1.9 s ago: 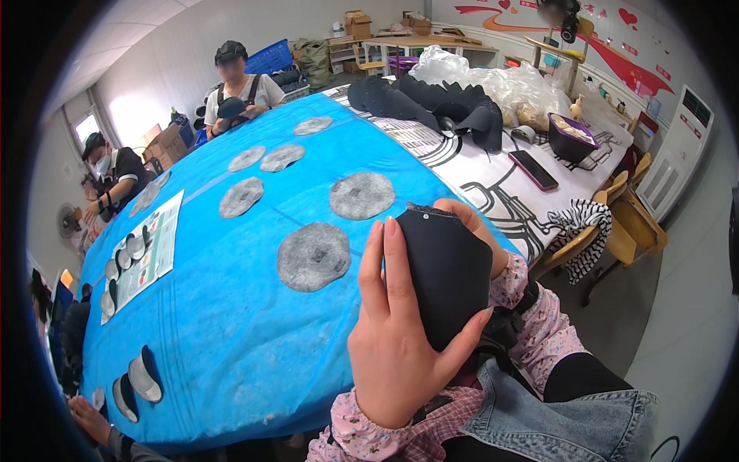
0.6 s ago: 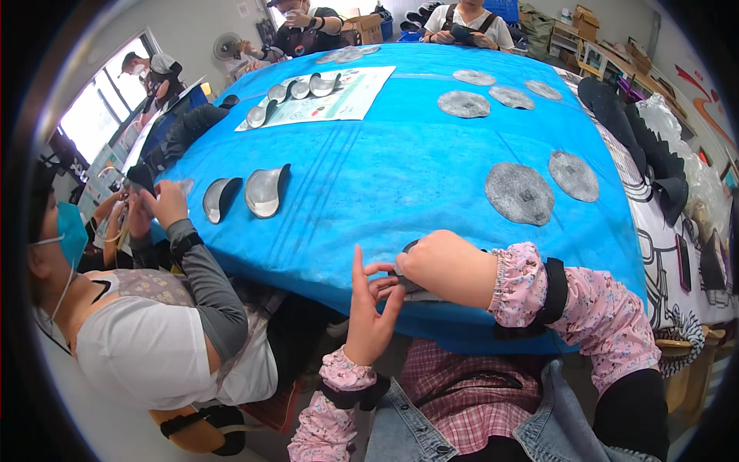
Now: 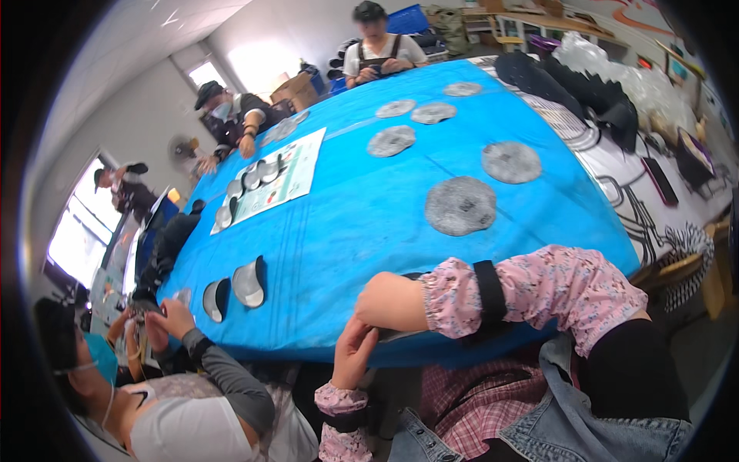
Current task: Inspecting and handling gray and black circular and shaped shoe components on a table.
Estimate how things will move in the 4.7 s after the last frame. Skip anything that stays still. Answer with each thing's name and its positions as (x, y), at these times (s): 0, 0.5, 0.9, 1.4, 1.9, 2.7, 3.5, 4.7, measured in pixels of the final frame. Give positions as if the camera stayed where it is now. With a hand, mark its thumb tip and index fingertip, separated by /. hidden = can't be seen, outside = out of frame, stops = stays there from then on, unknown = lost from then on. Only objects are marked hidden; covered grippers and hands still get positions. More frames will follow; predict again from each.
black shoe heel piece with gray lining: (393, 335) (389, 311) (387, 232) (454, 221) (465, 228) (478, 235) (474, 242) (468, 300)
left hand: (375, 328)/(378, 311) (354, 311)/(362, 304) (377, 255)/(390, 243) (431, 247)/(447, 234) (435, 244)/(453, 234) (448, 251)/(461, 240) (452, 241)/(470, 235) (433, 318)/(433, 284)
right hand: (381, 317)/(381, 313) (360, 284)/(360, 252) (439, 153)/(438, 133) (499, 172)/(478, 158) (520, 188)/(507, 191) (563, 199)/(538, 202) (526, 220)/(517, 201) (523, 316)/(515, 298)

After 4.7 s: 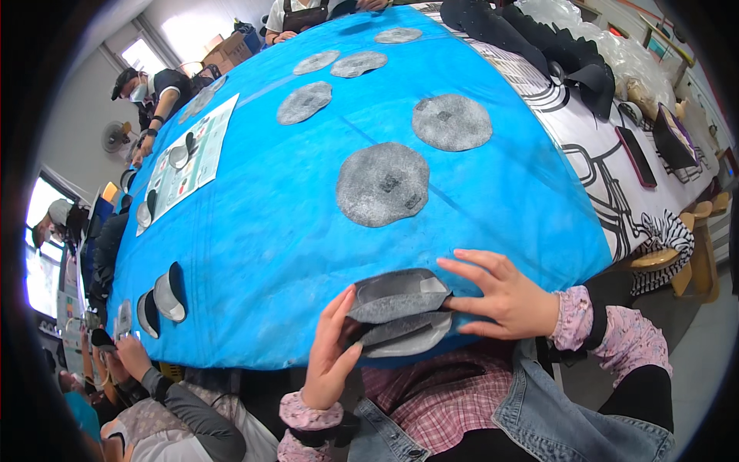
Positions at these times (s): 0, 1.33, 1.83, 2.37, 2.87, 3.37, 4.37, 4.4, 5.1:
black shoe heel piece with gray lining: (398, 312) (400, 340) (411, 352) (412, 355) (417, 358) (427, 347) (387, 229) (387, 229) (398, 263)
left hand: (355, 340)/(353, 294) (370, 318)/(377, 297) (362, 326)/(363, 307) (393, 330)/(380, 313) (375, 325)/(377, 308) (384, 320)/(375, 309) (317, 238)/(294, 198) (297, 239)/(286, 200) (368, 230)/(339, 185)
right hand: (468, 326)/(459, 304) (432, 305)/(423, 297) (451, 309)/(430, 300) (446, 318)/(433, 301) (443, 318)/(439, 302) (434, 312)/(411, 296) (422, 233)/(414, 202) (423, 228)/(410, 208) (394, 252)/(402, 189)

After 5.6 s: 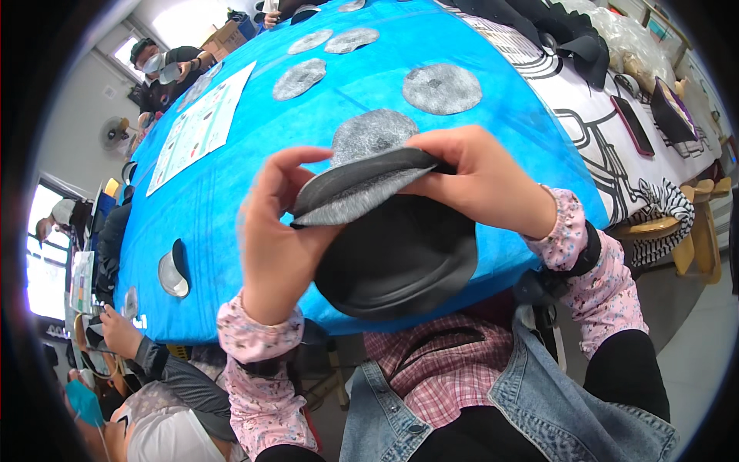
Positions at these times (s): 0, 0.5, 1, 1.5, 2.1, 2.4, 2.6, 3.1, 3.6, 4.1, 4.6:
black shoe heel piece with gray lining: (390, 233) (392, 229) (394, 241) (406, 298) (392, 273) (398, 275) (388, 270) (369, 245) (345, 244) (335, 222) (295, 227)
left hand: (350, 200)/(324, 155) (349, 216)/(326, 177) (329, 209)/(322, 194) (350, 253)/(347, 238) (314, 237)/(326, 229) (344, 239)/(344, 234) (325, 234)/(330, 226) (322, 265)/(330, 245) (281, 207)/(347, 175) (303, 255)/(309, 225) (260, 253)/(269, 209)
right hand: (400, 181)/(391, 167) (434, 166)/(414, 154) (428, 184)/(410, 182) (411, 247)/(410, 226) (424, 226)/(451, 231) (402, 254)/(403, 231) (410, 238)/(392, 215) (414, 207)/(393, 203) (363, 165)/(350, 107) (367, 311)/(319, 249) (374, 306)/(351, 222)

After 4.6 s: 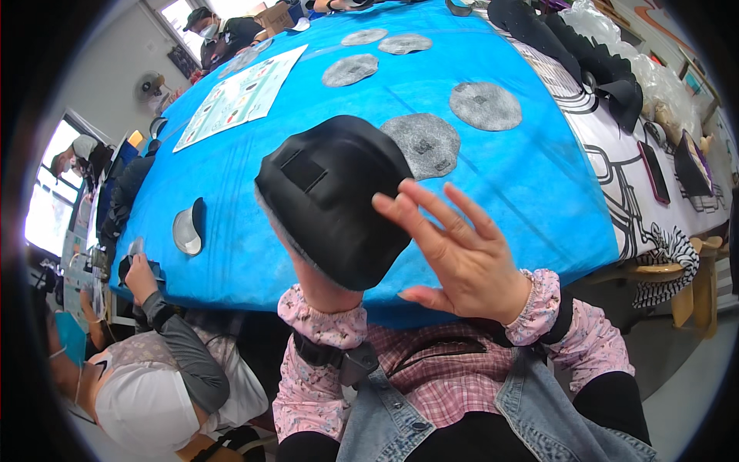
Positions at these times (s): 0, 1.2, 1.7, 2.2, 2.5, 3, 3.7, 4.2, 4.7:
black shoe heel piece with gray lining: (337, 201) (419, 264) (411, 249) (428, 214) (421, 214) (426, 214) (347, 195) (343, 193) (335, 196)
left hand: (299, 217)/(314, 179) (359, 217)/(420, 232) (417, 276)/(414, 189) (433, 254)/(416, 164) (428, 251)/(413, 162) (443, 258)/(418, 165) (288, 193)/(337, 161) (285, 199)/(321, 164) (275, 199)/(315, 164)
right hand: (405, 286)/(403, 201) (457, 237)/(456, 216) (470, 195)/(488, 176) (472, 181)/(474, 212) (464, 205)/(468, 210) (467, 206)/(471, 219) (413, 293)/(408, 190) (386, 322)/(384, 233) (435, 253)/(397, 213)

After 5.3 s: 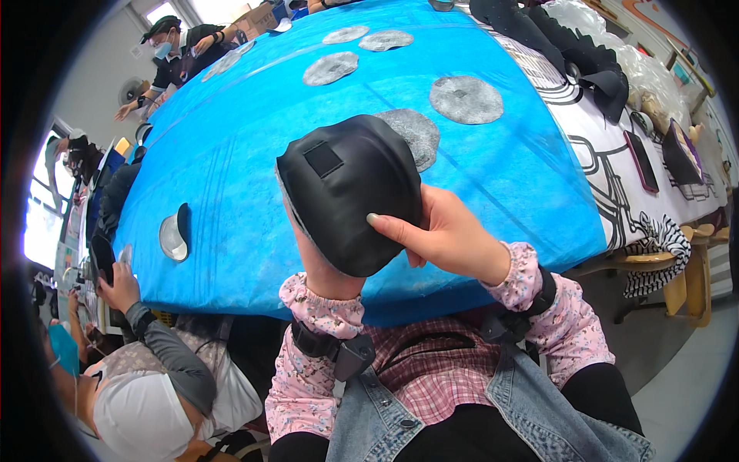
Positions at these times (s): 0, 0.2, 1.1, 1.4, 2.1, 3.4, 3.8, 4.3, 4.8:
black shoe heel piece with gray lining: (351, 194) (379, 154) (387, 185) (406, 159) (516, 73) (512, 60) stops
left hand: (300, 191)/(322, 157) (343, 186)/(360, 166) (321, 173)/(358, 176) (324, 152)/(370, 151) (291, 130)/(297, 120) (293, 128)/(296, 119) (295, 125)/(296, 118) (308, 127)/(310, 121) (314, 125)/(316, 121)
right hand: (382, 222)/(384, 205) (408, 186)/(421, 176) (426, 200)/(434, 177) (447, 171)/(429, 143) (541, 91)/(530, 68) (511, 59)/(536, 43) (509, 56)/(497, 65) (525, 91)/(506, 98) (540, 96)/(527, 95)

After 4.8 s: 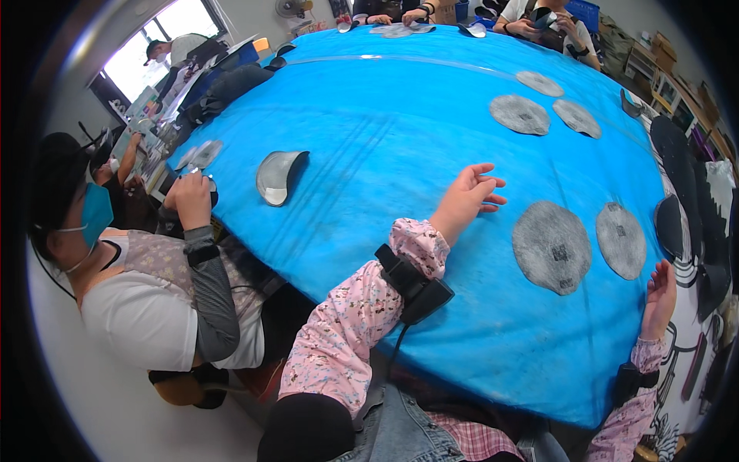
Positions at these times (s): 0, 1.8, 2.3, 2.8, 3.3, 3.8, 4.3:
round gray fabric piece with black back: (621, 240) (648, 244) (647, 242) (645, 241) (663, 255) (539, 316) (531, 332)
curved gray and black shoe heel piece: (281, 177) (281, 177) (281, 177) (278, 172) (438, 241) (466, 302) (466, 302)
left hand: (495, 175)/(492, 166) (453, 156)/(438, 134) (281, 184)/(232, 180) (300, 170)/(242, 160) (418, 270)/(396, 181) (515, 327)/(524, 270) (530, 360)/(527, 260)
right hand: (668, 266)/(660, 256) (668, 268)/(669, 253) (661, 263)/(662, 244) (658, 264)/(660, 244) (679, 271)/(681, 250) (587, 360)/(605, 331) (559, 361)/(598, 310)

